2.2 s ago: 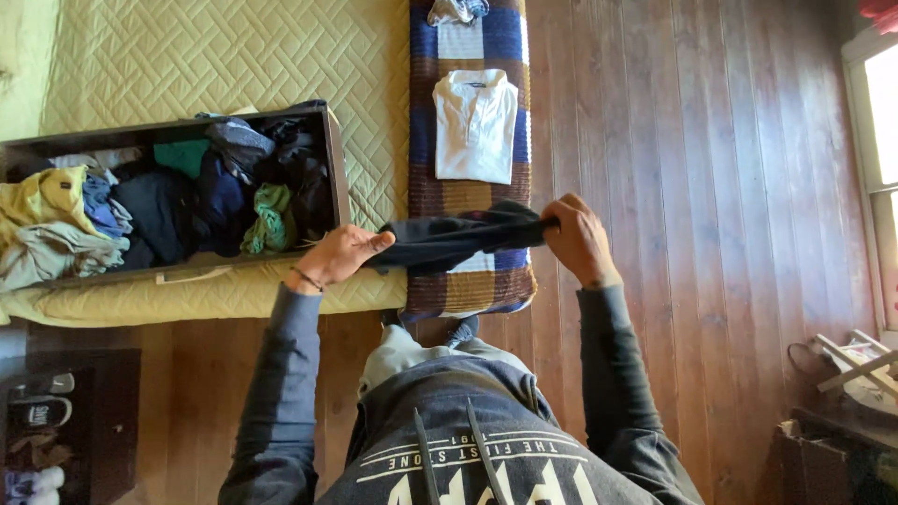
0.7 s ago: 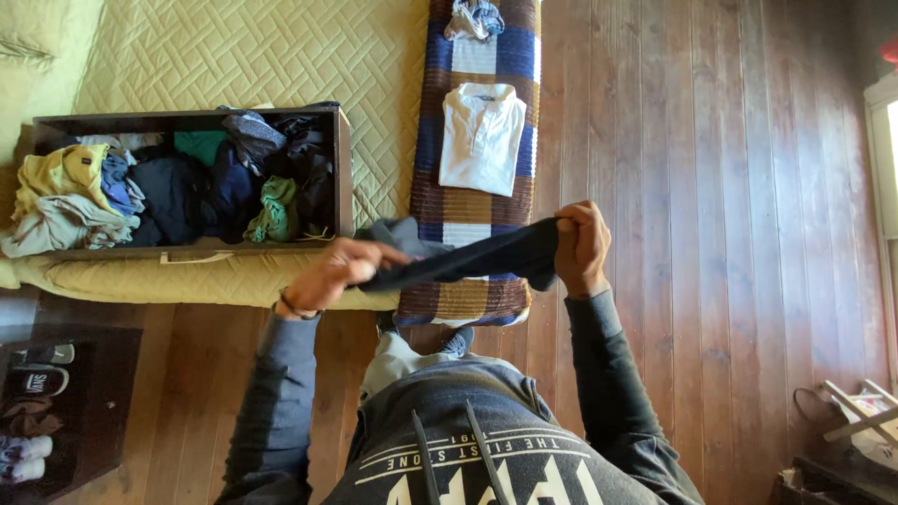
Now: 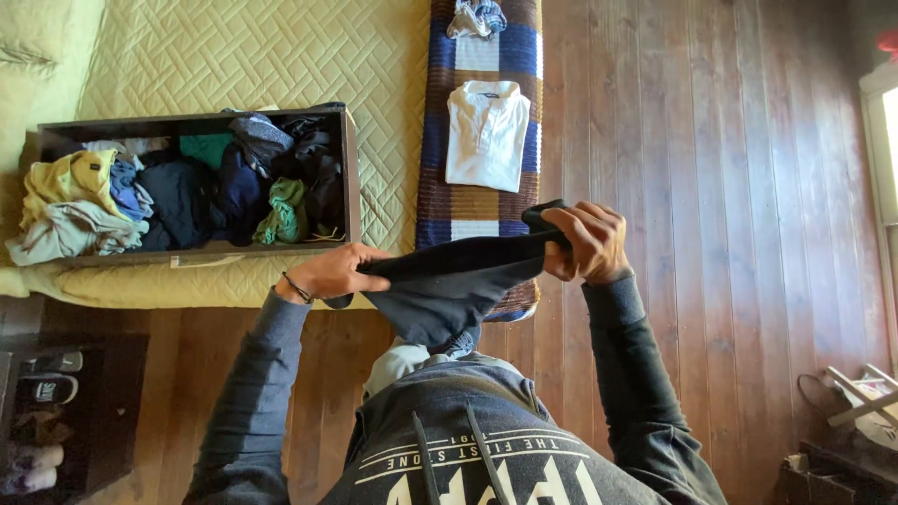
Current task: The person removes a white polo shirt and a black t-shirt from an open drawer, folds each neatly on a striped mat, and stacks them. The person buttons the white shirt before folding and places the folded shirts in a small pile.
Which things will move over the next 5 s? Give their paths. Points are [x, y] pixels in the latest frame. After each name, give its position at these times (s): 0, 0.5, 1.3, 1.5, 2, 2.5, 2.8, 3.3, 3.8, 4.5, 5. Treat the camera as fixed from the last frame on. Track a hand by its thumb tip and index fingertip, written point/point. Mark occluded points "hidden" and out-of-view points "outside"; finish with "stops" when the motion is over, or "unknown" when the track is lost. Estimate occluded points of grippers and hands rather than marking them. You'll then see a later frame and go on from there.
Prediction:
black t-shirt with pink lettering: [452, 281] [446, 251] [433, 223] [455, 221] [473, 222] [502, 236] [493, 259] [497, 209] [472, 178] stops
left hand: [387, 283]/[402, 276] [384, 231]/[392, 244] [320, 184]/[331, 180] [344, 202]/[343, 186] [339, 192]/[347, 188] [353, 209]/[356, 199] [351, 240]/[357, 235] [380, 157]/[381, 148] [411, 114]/[413, 113] [471, 156]/[471, 141] [428, 183]/[422, 167]
right hand: [548, 240]/[547, 213] [551, 220]/[542, 203] [554, 245]/[558, 227] [597, 209]/[595, 209] [598, 211]/[606, 199] [633, 228]/[634, 225] [646, 285]/[644, 278] [620, 188]/[621, 182] [543, 128]/[544, 123] [494, 166]/[497, 148] [541, 203]/[550, 191]

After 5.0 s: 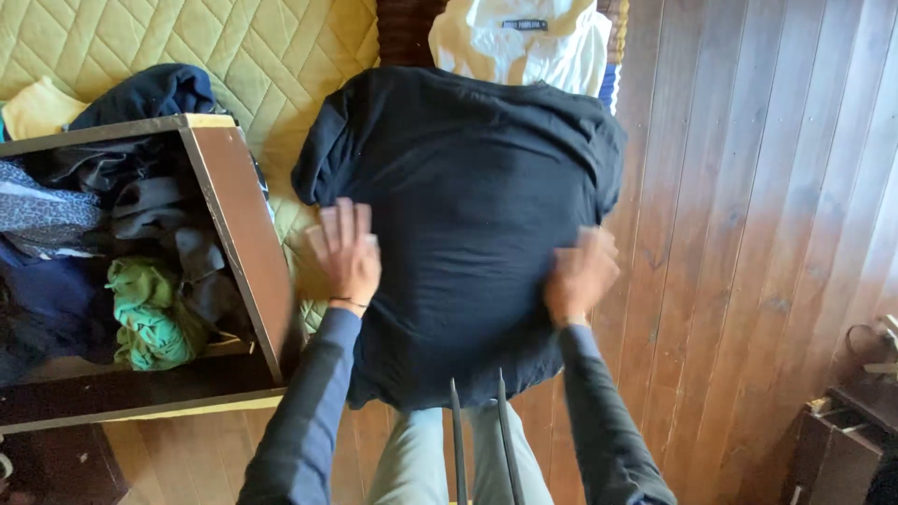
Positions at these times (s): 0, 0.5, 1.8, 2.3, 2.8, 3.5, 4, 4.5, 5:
black t-shirt with pink lettering: [460, 236] [460, 236] [441, 246] [424, 242] [404, 249] [406, 236] [386, 230] [417, 217] [456, 229]
left hand: [379, 232]/[365, 200] [393, 349]/[386, 324] [354, 191]/[317, 186] [322, 191]/[318, 180] [288, 192]/[292, 179] [317, 192]/[290, 183] [296, 182]/[291, 160] [354, 246]/[310, 231] [376, 407]/[367, 401]
right hand: [565, 250]/[584, 231] [581, 345]/[580, 350] [330, 124]/[327, 116] [328, 120]/[305, 125] [332, 156]/[332, 153] [273, 109]/[266, 83] [256, 87]/[261, 90] [279, 165]/[267, 130] [291, 153]/[287, 139]

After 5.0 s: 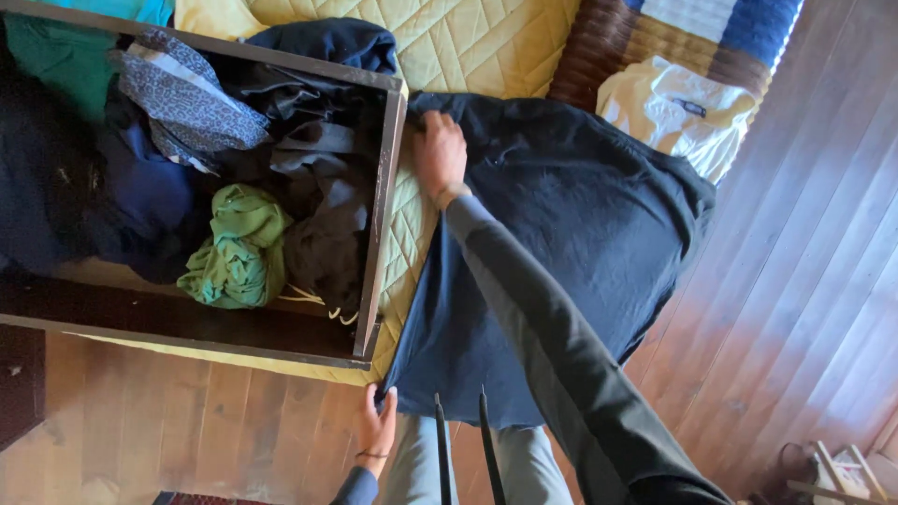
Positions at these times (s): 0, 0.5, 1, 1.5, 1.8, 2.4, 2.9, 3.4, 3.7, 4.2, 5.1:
black t-shirt with pink lettering: [550, 252] [554, 284] [564, 281] [573, 285] [561, 285] [545, 270] [556, 273] [560, 273] [558, 272] [573, 270] [557, 266]
left hand: [396, 393]/[384, 384] [448, 435]/[443, 427] [458, 434]/[459, 427] [457, 441]/[457, 437] [461, 428]/[450, 410] [423, 401]/[421, 406] [440, 406]/[445, 386] [502, 460]/[511, 447] [557, 430]/[547, 412] [545, 417]/[549, 408] [561, 409]/[559, 408]
right hand: [423, 133]/[424, 119] [587, 165]/[583, 160] [640, 203]/[643, 195] [643, 194]/[653, 180] [631, 191]/[658, 172] [547, 101]/[557, 95] [569, 195]/[589, 169] [690, 240]/[717, 223] [710, 212]/[705, 203] [745, 176]/[737, 173] [701, 227]/[704, 223]

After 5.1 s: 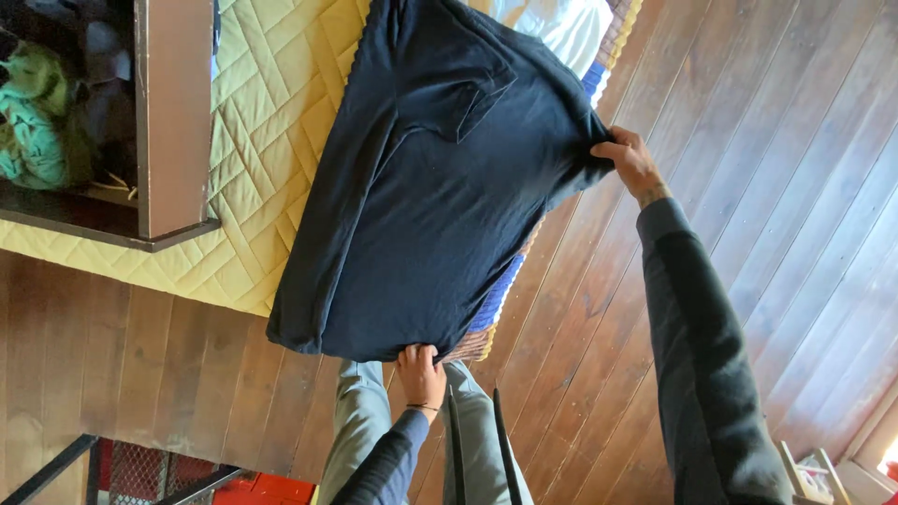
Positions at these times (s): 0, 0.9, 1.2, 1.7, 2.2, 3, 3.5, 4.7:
black t-shirt with pink lettering: [428, 189] [424, 196] [420, 197] [424, 201] [375, 192] [366, 163] [362, 124] [342, 212]
left hand: [442, 358]/[435, 353] [390, 386]/[390, 375] [391, 390]/[390, 378] [389, 399]/[386, 396] [316, 372]/[319, 370] [393, 45]/[352, 6] outside [267, 225]/[260, 232]
right hand: [580, 147]/[588, 146] [599, 180]/[596, 173] [587, 175]/[568, 172] [607, 175]/[596, 169] [394, 55]/[409, 33] [470, 41]/[498, 64] [491, 16]/[511, 20] [377, 306]/[373, 299]

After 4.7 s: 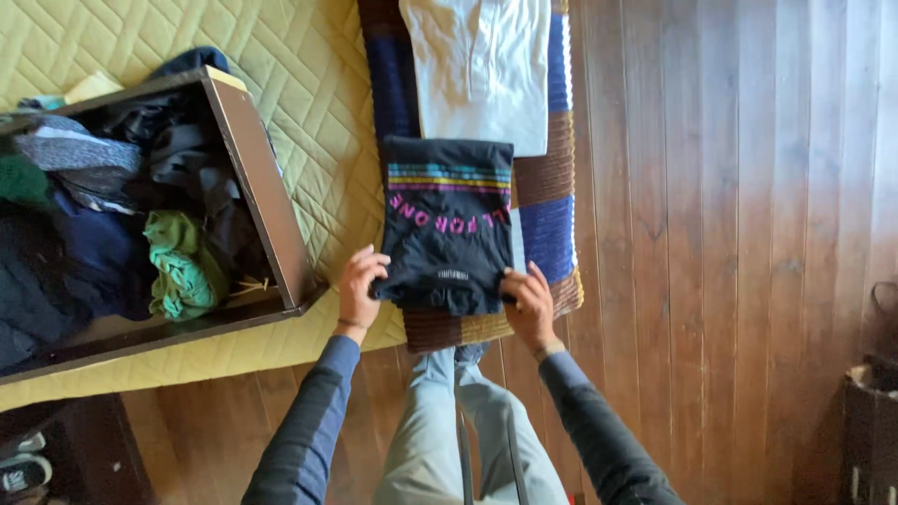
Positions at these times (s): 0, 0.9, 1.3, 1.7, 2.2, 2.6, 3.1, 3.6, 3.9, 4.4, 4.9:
black t-shirt with pink lettering: [446, 227] [449, 228] [449, 228] [449, 228] [445, 232] [458, 250] [494, 327] [521, 39] outside [503, 7] [498, 43]
left hand: [387, 271]/[386, 277] [427, 282]/[437, 265] [416, 196]/[403, 160] [405, 168]/[400, 142] [420, 180]/[415, 143] [445, 242]/[442, 232] [425, 254]/[439, 255] [427, 16]/[434, 8] [454, 46]/[463, 47] [445, 110]/[454, 94] [440, 157]/[449, 151]
right hand: [503, 293]/[501, 286] [471, 271]/[473, 249] [499, 187]/[529, 163] [498, 182]/[527, 161] [485, 216]/[505, 194] [447, 198]/[442, 204] [505, 318]/[515, 305] outside [633, 18]/[626, 14] [577, 94]/[572, 83] [564, 152]/[560, 132]

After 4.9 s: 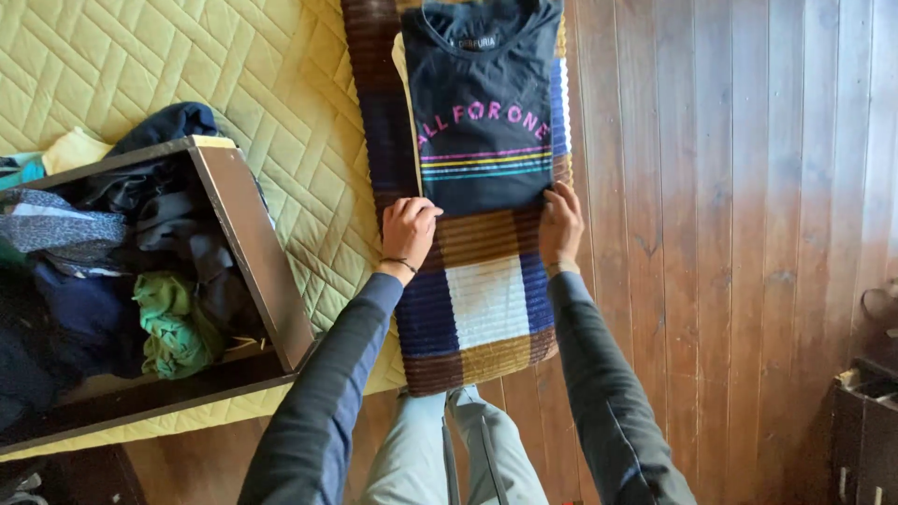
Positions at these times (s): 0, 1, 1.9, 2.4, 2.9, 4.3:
left hand: [429, 218]/[438, 214] [452, 120]/[436, 83] [411, 40]/[415, 33] [442, 75]/[431, 42] [464, 203]/[449, 172] [190, 440]/[186, 430]
right hand: [551, 207]/[546, 190] [565, 122]/[580, 102] [544, 6]/[539, 11] [501, 91]/[518, 53] [504, 187]/[525, 144] [133, 329]/[111, 312]

